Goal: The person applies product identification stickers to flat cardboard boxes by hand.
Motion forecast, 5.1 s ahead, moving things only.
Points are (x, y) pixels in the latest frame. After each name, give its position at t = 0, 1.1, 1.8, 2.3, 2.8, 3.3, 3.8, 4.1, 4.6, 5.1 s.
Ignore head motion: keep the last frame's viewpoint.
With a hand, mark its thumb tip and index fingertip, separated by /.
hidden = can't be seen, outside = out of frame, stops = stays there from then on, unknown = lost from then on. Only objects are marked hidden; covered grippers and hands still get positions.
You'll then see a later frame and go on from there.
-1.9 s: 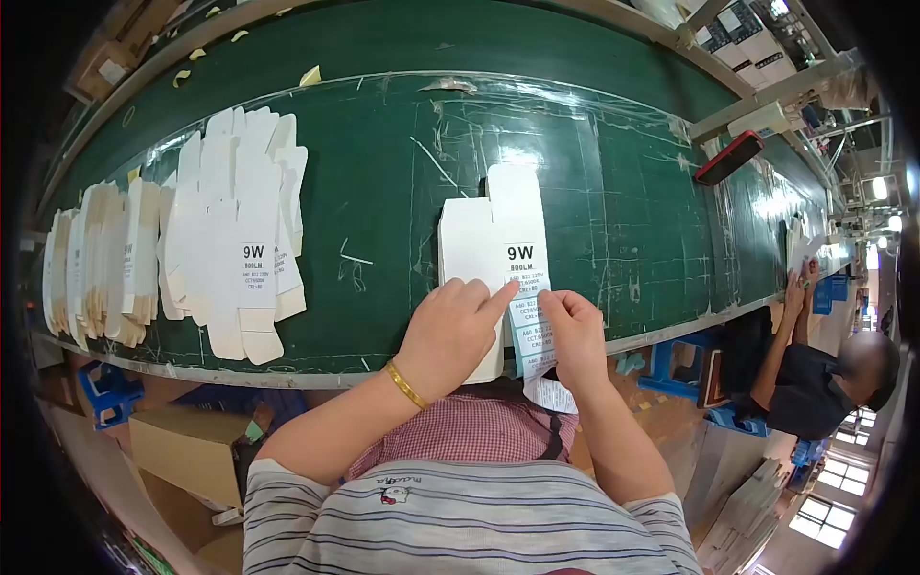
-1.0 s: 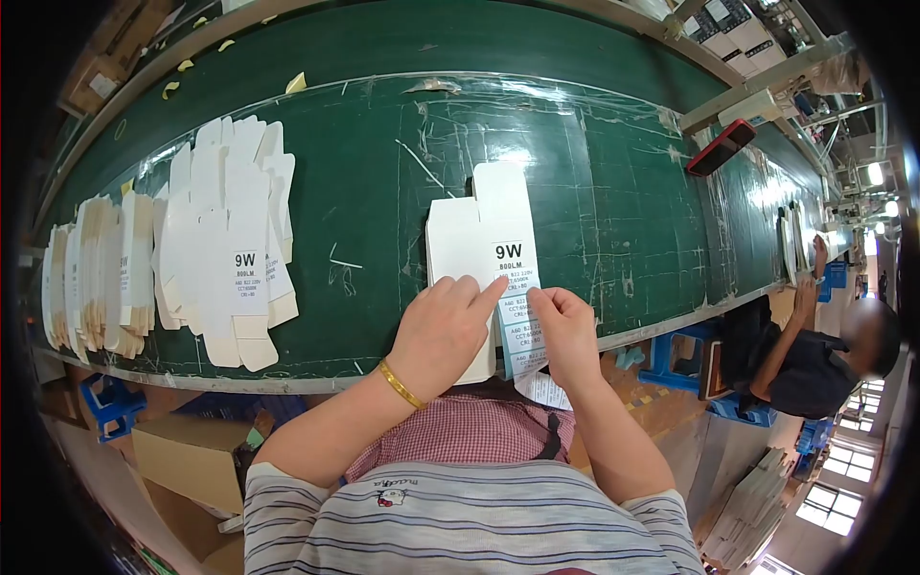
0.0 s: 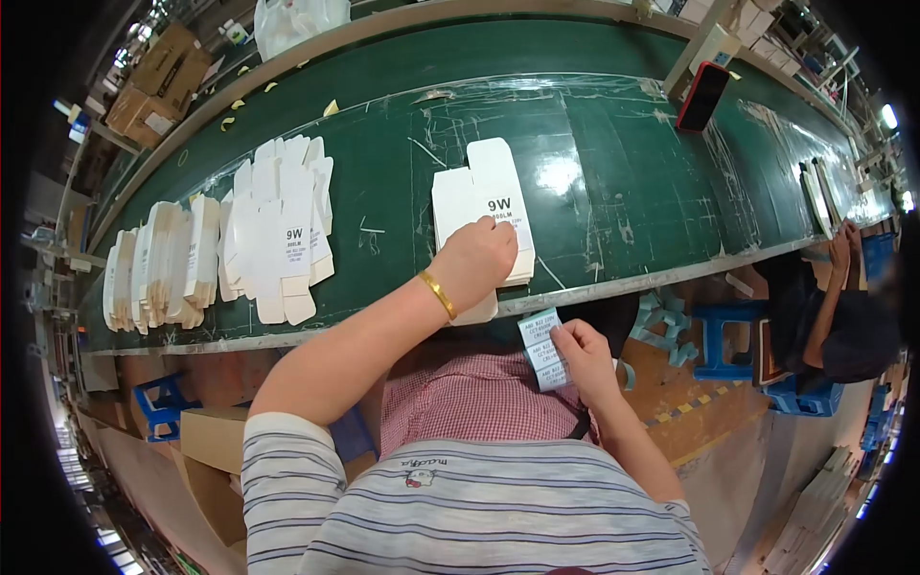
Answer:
blue-backed sticker strip: (545, 349) (535, 347) (521, 289) (516, 279) (516, 279) (519, 284) (545, 341) (545, 352) (524, 357) (518, 348)
flat white 9W box: (483, 223) (289, 247) stops
flat white 9W box: hidden (485, 229) (485, 229) (485, 229) (485, 229) (485, 229) (485, 229) (484, 225) (343, 196) (257, 242)
left hand: (496, 260)/(502, 248) (518, 335)/(520, 320) (467, 255)/(470, 234) (467, 260)/(486, 229) (470, 255)/(488, 225) (474, 253)/(493, 223) (473, 262)/(493, 239) (504, 259)/(509, 242) (324, 251)/(328, 233) (490, 340)/(493, 307)
right hand: (553, 330)/(551, 342) (537, 329)/(539, 327) (525, 265)/(522, 278) (521, 247)/(517, 259) (521, 245)/(515, 257) (525, 253)/(520, 265) (552, 344)/(553, 354) (555, 356)/(559, 365) (530, 357)/(536, 366) (525, 347)/(524, 337)

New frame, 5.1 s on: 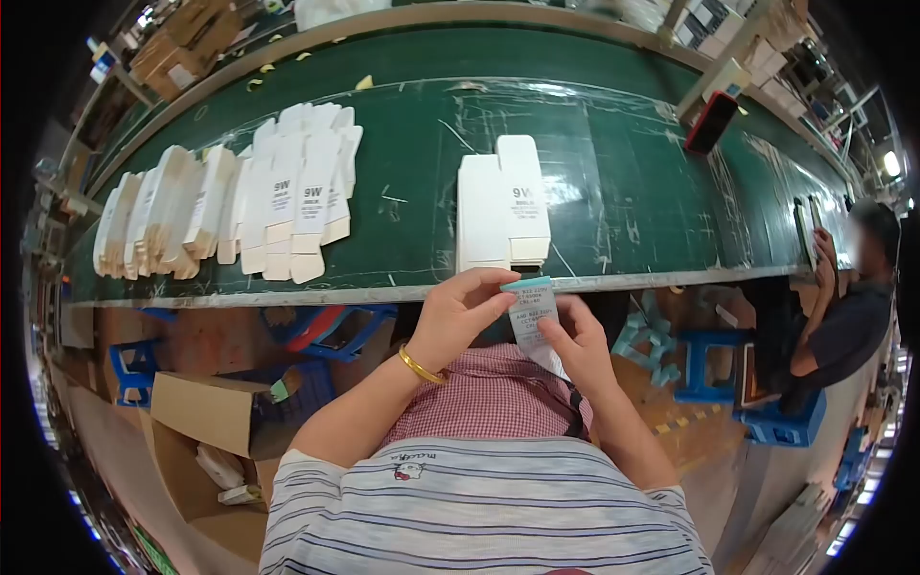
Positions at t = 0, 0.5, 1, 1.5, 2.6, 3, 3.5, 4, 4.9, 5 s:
blue-backed sticker strip: (535, 318) (543, 317) (532, 277) (535, 262) (535, 256) (536, 259) (560, 304) (558, 341) (554, 311) (551, 316)
flat white 9W box: (503, 206) (503, 206) (503, 206) (503, 206) (503, 206) (503, 206) (503, 206) (500, 210) (284, 188) (284, 188)
left hand: (511, 305)/(516, 274) (532, 308)/(536, 289) (510, 251)/(512, 248) (491, 240)/(512, 212) (495, 232)/(514, 203) (498, 228)/(515, 203) (500, 231)/(521, 205) (524, 241)/(528, 229) (537, 333)/(534, 311) (532, 320)/(529, 299)
right hand: (541, 318)/(539, 310) (546, 304)/(551, 305) (543, 269)/(541, 283) (543, 234)/(535, 247) (542, 225)/(532, 239) (542, 230)/(535, 242) (572, 278)/(564, 289) (567, 330)/(558, 321) (570, 285)/(558, 268) (578, 291)/(579, 257)

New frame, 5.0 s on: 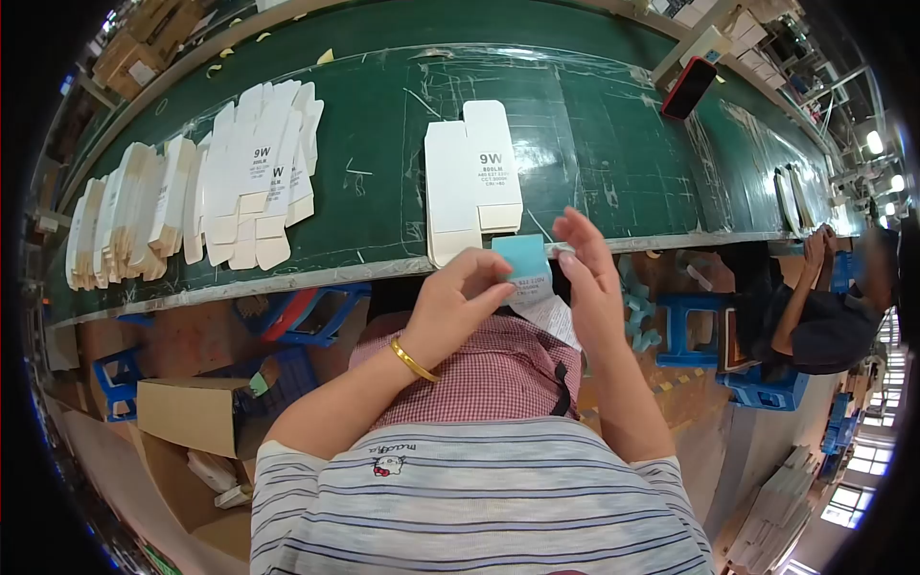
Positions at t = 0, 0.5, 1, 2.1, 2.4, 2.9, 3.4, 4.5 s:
blue-backed sticker strip: (530, 285) (544, 293) (524, 275) (508, 225) (505, 224) (501, 224) (502, 235) (543, 293)
flat white 9W box: (473, 178) (473, 178) (473, 178) (473, 178) (473, 178) (473, 178) (473, 178) (377, 127)
left hand: (511, 290)/(506, 268) (512, 289)/(512, 251) (499, 259)/(499, 249) (451, 199)/(475, 176) (452, 200)/(475, 171) (454, 195)/(478, 168) (460, 193)/(486, 168) (387, 156)/(395, 138)
right hand: (559, 257)/(557, 221) (532, 274)/(535, 266) (526, 261)/(524, 257) (509, 187)/(499, 201) (505, 185)/(495, 196) (505, 184)/(495, 197) (504, 202)/(498, 216) (556, 299)/(548, 304)

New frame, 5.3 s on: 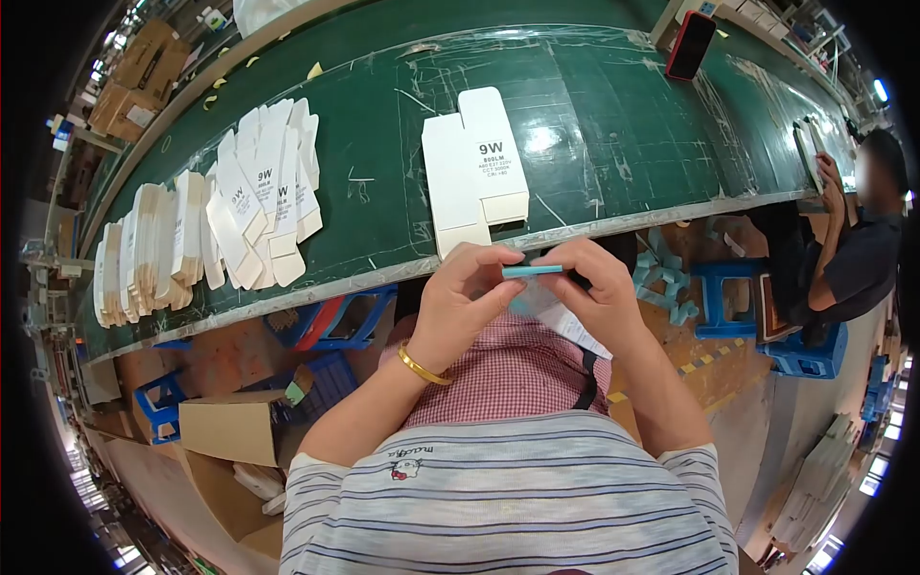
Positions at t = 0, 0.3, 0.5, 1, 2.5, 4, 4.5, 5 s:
blue-backed sticker strip: (548, 299) (537, 286) (528, 259) (515, 214) (518, 213) (703, 223) (799, 258) (594, 262)
flat white 9W box: (474, 171) (474, 171) (474, 171) (474, 171) (474, 171) (421, 121) (255, 201) (221, 219)
left hand: (517, 287)/(514, 256) (512, 272)/(514, 258) (500, 243)/(502, 235) (447, 207)/(447, 182) (462, 180)/(485, 157) (436, 152)/(454, 132) (289, 228)/(295, 208) (575, 270)/(574, 196)
right hand: (547, 280)/(543, 263) (536, 266)/(549, 265) (533, 244)/(538, 251) (516, 189)/(509, 204) (519, 183)/(512, 196) (721, 212)/(717, 207) (797, 198)/(792, 192) (614, 274)/(619, 261)

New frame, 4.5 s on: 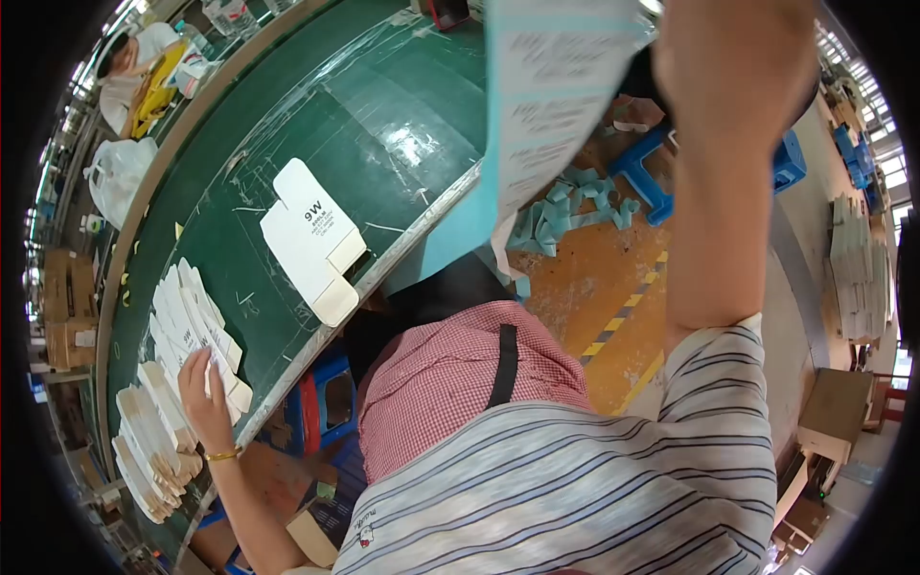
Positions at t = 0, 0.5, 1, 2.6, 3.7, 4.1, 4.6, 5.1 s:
blue-backed sticker strip: (546, 101) (361, 272) (344, 307) (348, 249) (418, 291) (417, 313) (376, 317) (377, 310)
flat white 9W box: (194, 359) (181, 387) (181, 387) (181, 387) (181, 387) (181, 387) hidden hidden
flat white 9W box: (312, 240) (312, 240) (312, 240) (312, 240) (312, 240) (317, 231) (195, 365) (195, 365)
left hand: (210, 370)/(205, 353) (334, 295)/(306, 237) (327, 323)/(316, 300) unknown
right hand: (461, 53)/(479, 48) (393, 267)/(398, 250) (331, 289)/(337, 286) (336, 226)/(341, 239) (416, 273)/(423, 286) (408, 290)/(413, 301) (372, 303)/(383, 306) (376, 295)/(379, 292)

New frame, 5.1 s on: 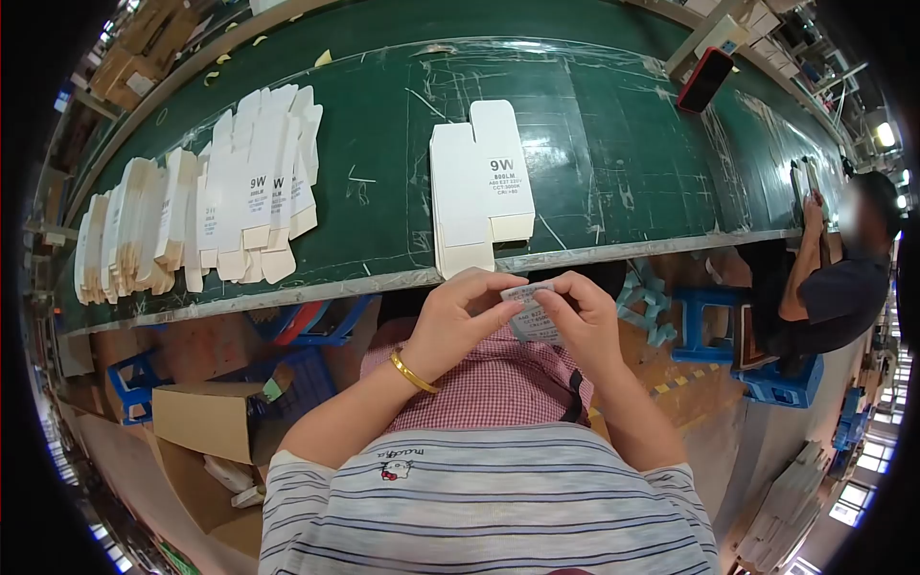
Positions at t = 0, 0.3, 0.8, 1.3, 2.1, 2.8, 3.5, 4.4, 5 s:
blue-backed sticker strip: (532, 312) (520, 286) (522, 244) (520, 230) (521, 234) (550, 305) (543, 336) (542, 335) (524, 281)
flat white 9W box: (482, 184) (482, 184) (482, 184) (482, 184) (482, 184) (483, 181) (449, 156) (245, 194) (245, 194)
left hand: (515, 306)/(519, 287) (498, 273)/(499, 273) (460, 213)/(478, 189) (465, 210)/(489, 182) (477, 200)/(505, 176) (493, 212)/(504, 197) (435, 196)/(443, 188) (527, 330)/(532, 303) (512, 274)/(502, 286)
right hand: (539, 298)/(540, 296) (528, 278)/(527, 281) (525, 219)/(521, 235) (525, 207)/(518, 221) (522, 237)/(523, 246) (554, 313)/(552, 315) (548, 338)/(543, 338) (551, 320)/(549, 308) (543, 277)/(537, 276)

